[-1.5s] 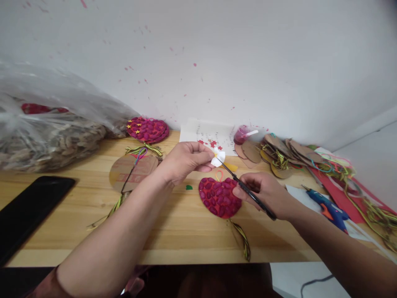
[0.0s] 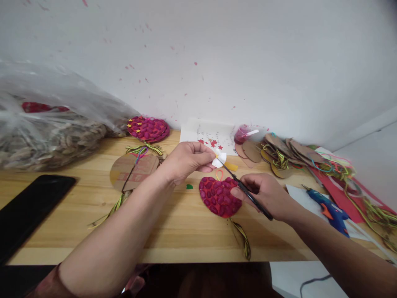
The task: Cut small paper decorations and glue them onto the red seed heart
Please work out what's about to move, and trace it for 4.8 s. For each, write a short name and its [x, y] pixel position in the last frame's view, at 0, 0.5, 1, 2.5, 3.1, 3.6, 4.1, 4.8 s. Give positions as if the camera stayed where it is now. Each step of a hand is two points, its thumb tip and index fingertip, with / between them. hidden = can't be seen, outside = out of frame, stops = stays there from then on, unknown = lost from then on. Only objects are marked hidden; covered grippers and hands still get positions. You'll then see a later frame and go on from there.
black scissors: [240, 184] [241, 184] [240, 184] [233, 177] stops
small white paper piece with yellow star: [219, 159] [219, 158] [219, 159] [208, 146] [214, 145] stops
left hand: [217, 156]/[214, 157] [216, 156]/[214, 157] [216, 156]/[213, 157] [204, 145]/[202, 148] [211, 145]/[208, 147] stops
right hand: [231, 194]/[248, 198] [231, 195]/[250, 198] [232, 194]/[252, 198] [221, 182]/[239, 186] [223, 183]/[240, 190] stops

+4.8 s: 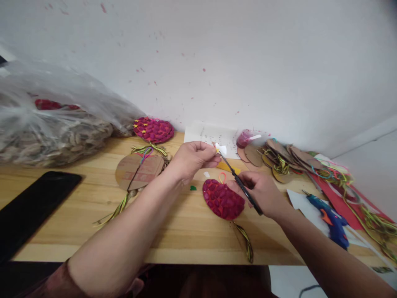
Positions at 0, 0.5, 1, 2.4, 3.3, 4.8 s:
black scissors: [239, 180] [238, 180] [238, 181] [237, 182] [246, 186] [251, 183]
small white paper piece with yellow star: [221, 149] [221, 150] [220, 150] [221, 151] [222, 158] [224, 161]
left hand: [217, 150]/[214, 152] [216, 150]/[214, 152] [218, 151]/[214, 153] [218, 151]/[215, 153] [219, 157]/[216, 158] [219, 161]/[218, 162]
right hand: [226, 185]/[242, 193] [226, 186]/[243, 194] [226, 187]/[240, 194] [225, 187]/[239, 195] [236, 194]/[254, 201] [245, 187]/[255, 205]

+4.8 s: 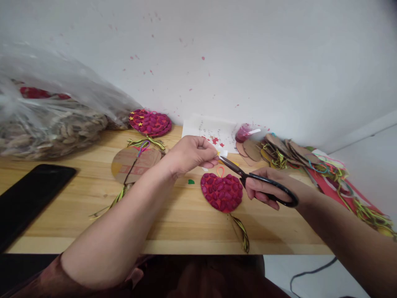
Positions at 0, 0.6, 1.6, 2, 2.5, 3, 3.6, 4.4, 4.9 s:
black scissors: [249, 176] [250, 177] [251, 181] [249, 180] [248, 180] [246, 179] [241, 178] [230, 158] [239, 155]
small white paper piece with yellow star: [222, 154] [222, 156] [222, 158] [220, 157] [219, 158] [219, 158] [215, 157] [221, 171] [226, 165]
left hand: [218, 154]/[216, 155] [219, 157]/[216, 157] [218, 158]/[217, 159] [217, 157]/[214, 157] [217, 157]/[214, 158] [216, 158]/[214, 158] [212, 156]/[211, 158] [218, 170]/[218, 169] [225, 158]/[222, 163]
right hand: [243, 180]/[253, 198] [243, 183]/[253, 197] [239, 191]/[257, 195] [237, 189]/[254, 193] [237, 190]/[258, 192] [235, 188]/[256, 191] [231, 187]/[250, 188] [219, 170]/[224, 171] [224, 163]/[230, 165]

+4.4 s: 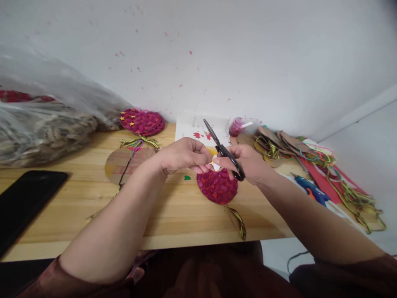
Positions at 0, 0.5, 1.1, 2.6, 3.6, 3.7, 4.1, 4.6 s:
black scissors: [223, 151] [231, 147] [234, 145] [241, 177] stops
small white paper piece with yellow star: [215, 164] [220, 158] [219, 153] [215, 156] stops
left hand: [212, 164]/[212, 163] [218, 152]/[216, 157] [222, 153]/[216, 152] [212, 155]/[211, 153] stops
right hand: [213, 164]/[218, 164] [217, 156]/[224, 158] [219, 150]/[222, 156] [234, 189]/[251, 190] stops

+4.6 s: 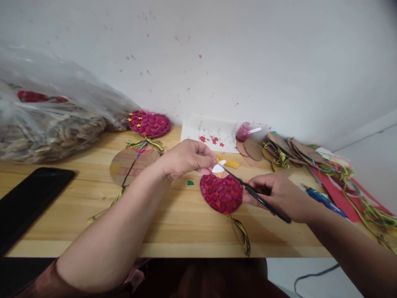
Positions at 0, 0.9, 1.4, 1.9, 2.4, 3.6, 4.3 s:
black scissors: [249, 188] [237, 179] [232, 177] [237, 179] [240, 181] [239, 179] [238, 178]
small white paper piece with yellow star: [219, 166] [208, 160] [205, 159] [210, 151] [216, 149] stops
left hand: [218, 164]/[216, 163] [209, 158]/[206, 157] [208, 157]/[204, 157] [209, 153]/[205, 152] [213, 150]/[210, 150] [215, 151]/[213, 152] [216, 150]/[213, 152]
right hand: [242, 199]/[257, 203] [229, 187]/[247, 189] [222, 184]/[239, 187] [229, 188]/[246, 189] [231, 190]/[244, 193] [229, 187]/[243, 194] [227, 185]/[239, 193]

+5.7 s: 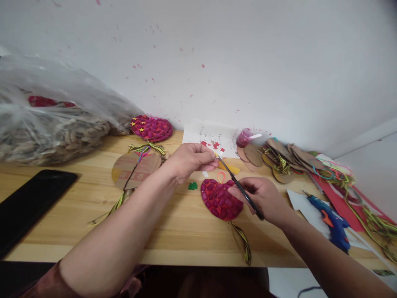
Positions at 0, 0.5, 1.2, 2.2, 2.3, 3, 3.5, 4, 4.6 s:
black scissors: [238, 184] [238, 184] [243, 188] [241, 155] [242, 154] [242, 155] [248, 187] [250, 189] [250, 191]
small white paper piece with yellow star: [216, 156] [217, 156] [215, 156] [224, 166] [224, 163] [221, 162] [219, 165] [219, 168] [219, 171]
left hand: [217, 156]/[214, 157] [216, 155]/[214, 157] [215, 156]/[213, 156] [224, 163]/[221, 164] [224, 158]/[221, 163] [222, 159]/[219, 160] [217, 164]/[215, 163] [218, 167]/[215, 166] [218, 169]/[216, 167]
right hand: [227, 191]/[241, 200] [227, 191]/[239, 200] [235, 199]/[240, 200] [223, 166]/[227, 166] [224, 161]/[228, 166] [223, 157]/[224, 164] [241, 200]/[255, 204] [243, 202]/[260, 204] [243, 204]/[260, 204]

